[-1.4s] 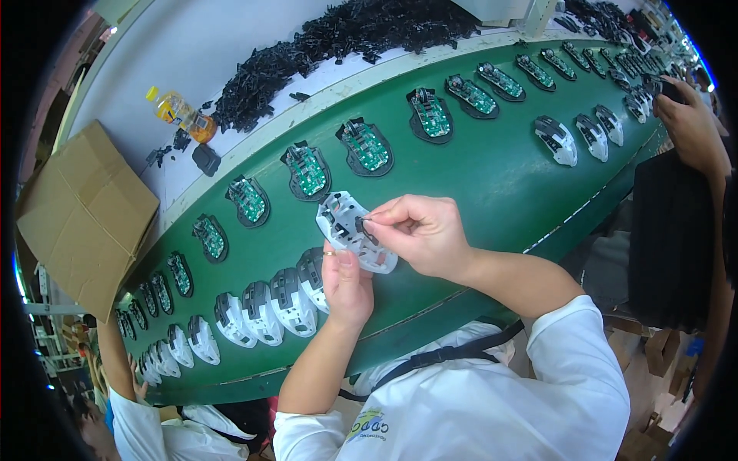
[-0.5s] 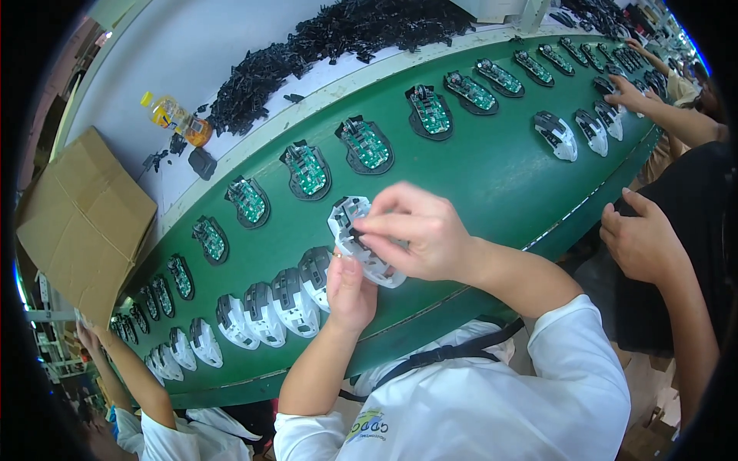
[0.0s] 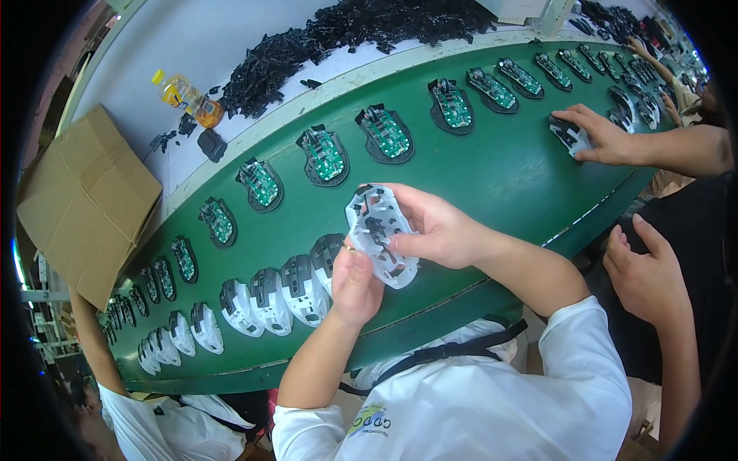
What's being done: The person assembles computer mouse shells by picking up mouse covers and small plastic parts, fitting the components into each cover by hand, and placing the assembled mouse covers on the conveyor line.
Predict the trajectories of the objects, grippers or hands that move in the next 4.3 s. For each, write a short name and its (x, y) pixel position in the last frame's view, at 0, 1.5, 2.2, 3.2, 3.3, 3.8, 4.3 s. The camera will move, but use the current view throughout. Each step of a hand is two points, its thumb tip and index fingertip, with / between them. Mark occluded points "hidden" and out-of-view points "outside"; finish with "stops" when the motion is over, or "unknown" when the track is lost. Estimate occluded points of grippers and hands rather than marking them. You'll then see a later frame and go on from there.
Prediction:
white and black mouse cover: (382, 235) (349, 242) (387, 224) hidden hidden hidden (516, 189)
white and black mouse cover: (330, 263) (330, 263) (330, 263) (378, 248) (389, 252) (402, 261) (344, 246)
small black plastic insert: (378, 232) (361, 246) hidden hidden hidden hidden hidden
black side button piece: hidden hidden hidden hidden hidden (307, 77) (357, 259)
left hand: (348, 253)/(377, 215) (307, 236)/(370, 211) (389, 263)/(376, 229) (391, 272)/(357, 235) (393, 273)/(385, 237) (410, 283)/(383, 239) (355, 266)/(337, 253)
right hand: (389, 247)/(362, 196) (394, 252)/(365, 181) (408, 237)/(383, 199) (410, 131)/(408, 111) (330, 91)/(329, 85) (307, 86)/(307, 75) (367, 265)/(367, 247)

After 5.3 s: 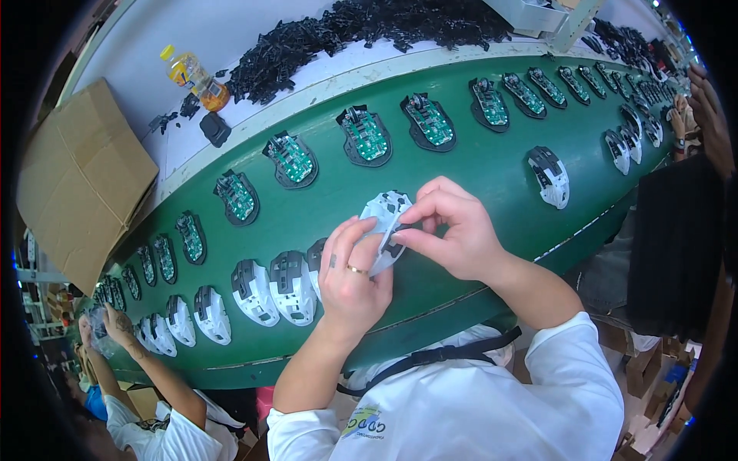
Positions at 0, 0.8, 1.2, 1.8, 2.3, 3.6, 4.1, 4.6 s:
white and black mouse cover: (383, 230) (382, 248) (382, 247) (293, 238) (250, 243) (315, 283) (327, 277) (370, 305)
black side button piece: (400, 233) (397, 252) (397, 249) hidden hidden hidden hidden hidden
small black plastic insert: hidden hidden hidden hidden hidden (323, 272) (329, 268) (380, 300)
left hand: (377, 259)/(380, 236) (378, 273)/(383, 253) (381, 270)/(382, 246) (344, 253)/(275, 210) (233, 253)/(272, 205) (278, 257)/(346, 235) (297, 270)/(357, 246) (318, 278)/(411, 275)
right hand: (403, 241)/(405, 220) (387, 269)/(376, 195) (385, 265)/(376, 201) (348, 69)/(342, 67) (364, 38)/(361, 37) (364, 269)/(322, 222) (336, 282)/(330, 227) (391, 300)/(353, 235)

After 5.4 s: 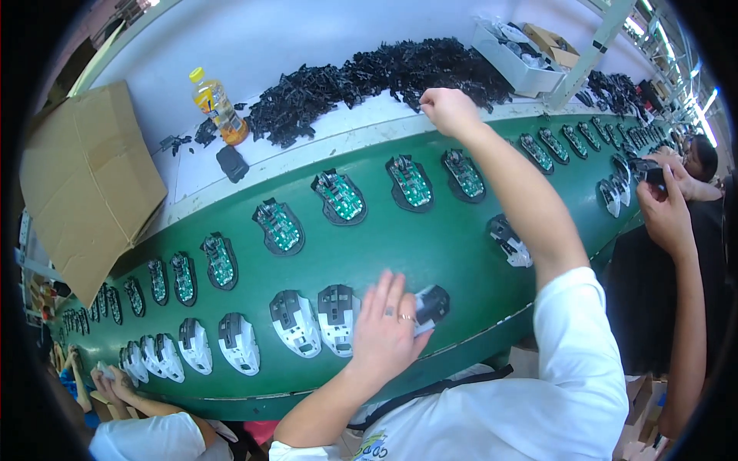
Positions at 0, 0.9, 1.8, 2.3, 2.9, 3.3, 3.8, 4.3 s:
white and black mouse cover: (423, 310) (368, 283) (381, 297) (379, 300) (377, 292) (330, 292) (292, 283) (324, 295)
black side button piece: (417, 107) (413, 258) (388, 303) (390, 306) (386, 297) hidden hidden hidden
left hand: (426, 328)/(408, 295) (378, 296)/(368, 288) (383, 315)/(379, 299) (378, 322)/(380, 305) (380, 320)/(372, 288) (355, 300)/(303, 265) (299, 307)/(293, 256) (314, 319)/(326, 267)
right hand: (423, 110)/(425, 106) (413, 259)/(404, 226) (390, 309)/(374, 246) (384, 318)/(373, 247) (379, 307)/(371, 244) (350, 254)/(331, 232) (403, 106)/(404, 103) (370, 269)/(376, 269)

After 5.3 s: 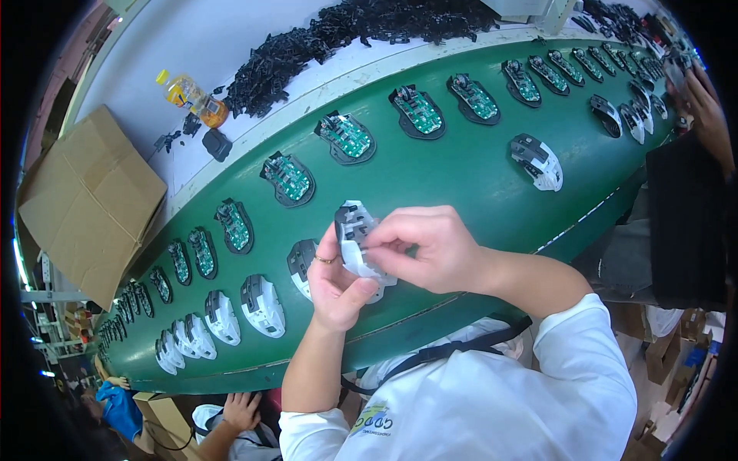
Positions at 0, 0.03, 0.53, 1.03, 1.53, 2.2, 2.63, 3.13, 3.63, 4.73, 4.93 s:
white and black mouse cover: (362, 243) (362, 242) (365, 249) (368, 250) (356, 258) (361, 255) (363, 295) (480, 183) (476, 192) stops
white and black mouse cover: (332, 264) (332, 264) (332, 264) (332, 264) (332, 264) (332, 264) (332, 264) (332, 264) (360, 274) (299, 270) (315, 263)
small black plastic insert: (362, 241) (360, 241) (358, 244) (360, 247) (351, 259) (355, 254) (386, 280) hidden hidden hidden hidden
small black plastic insert: hidden hidden hidden hidden hidden hidden hidden hidden hidden (315, 83) (331, 192)
left hand: (368, 286)/(345, 215) (369, 285)/(345, 214) (360, 293)/(349, 231) (359, 290)/(355, 236) (319, 289)/(353, 225) (335, 288)/(365, 241) (345, 301)/(404, 257) (397, 272)/(355, 230) (411, 285)/(377, 237) (374, 270)/(310, 244) (350, 265)/(323, 248)
right hand: (377, 255)/(368, 240) (377, 254)/(369, 240) (373, 250)/(379, 245) (370, 248)/(375, 248) (376, 261)/(350, 202) (371, 268)/(345, 230) (401, 260)/(341, 224) (481, 183)/(488, 140) (353, 47)/(362, 44) (314, 83)/(307, 74) (347, 195)/(334, 177)

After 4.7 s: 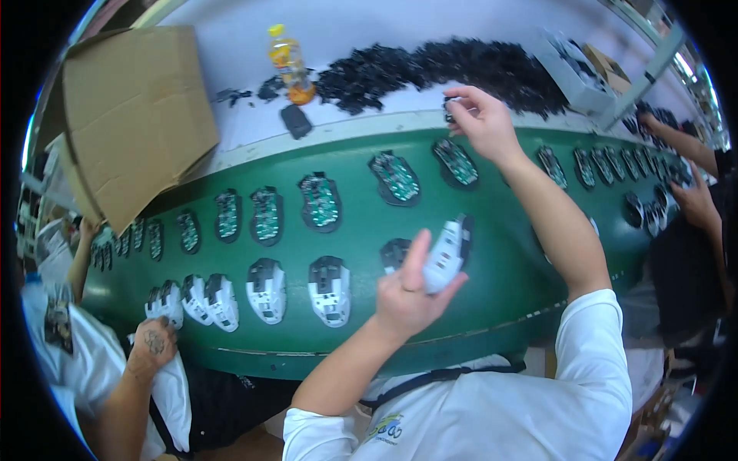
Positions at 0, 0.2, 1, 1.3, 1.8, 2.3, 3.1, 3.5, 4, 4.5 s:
white and black mouse cover: (446, 255) (456, 253) (446, 250) (455, 256) (463, 272) (462, 274) (458, 275) (454, 253) (429, 258) (436, 262)
small black plastic insert: (450, 109) (473, 202) (473, 263) (474, 259) (454, 277) (453, 279) (446, 281) (446, 257) (422, 258) (428, 260)
left hand: (460, 279)/(428, 240) (439, 270)/(436, 247) (432, 275)/(429, 242) (423, 273)/(449, 258) (431, 273)/(450, 252) (431, 276)/(450, 256) (423, 278)/(447, 258) (418, 275)/(437, 245) (406, 260)/(407, 230) (415, 278)/(407, 234)
right hand: (451, 109)/(445, 98) (483, 209)/(484, 192) (486, 262)/(490, 254) (489, 262)/(492, 254) (471, 276)/(472, 270) (470, 279)/(472, 272) (462, 283)/(465, 278) (451, 269)/(458, 211) (437, 272)/(439, 222) (432, 275)/(423, 238)

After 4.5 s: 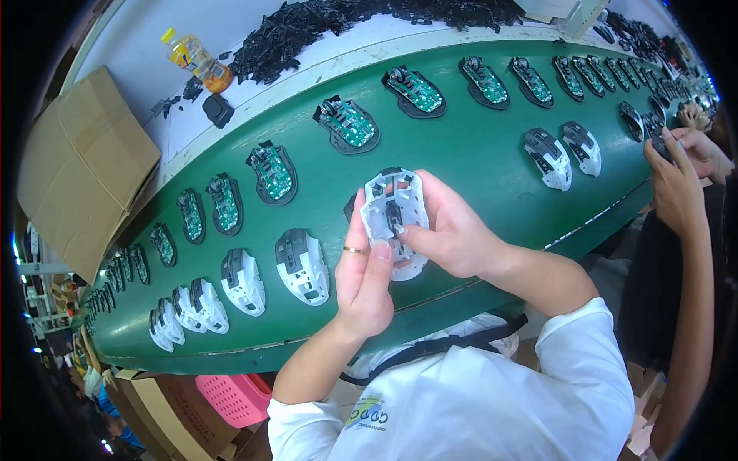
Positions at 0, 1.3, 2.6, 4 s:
white and black mouse cover: (395, 224) (288, 221) (300, 209) (357, 242)
black side button piece: hidden (346, 25) (337, 192) (360, 252)
left hand: (381, 244)/(365, 191) (286, 232)/(292, 189) (331, 231)/(297, 205) (350, 268)/(351, 249)
right hand: (403, 233)/(384, 192) (352, 26)/(353, 16) (333, 158)/(346, 152) (370, 259)/(342, 199)

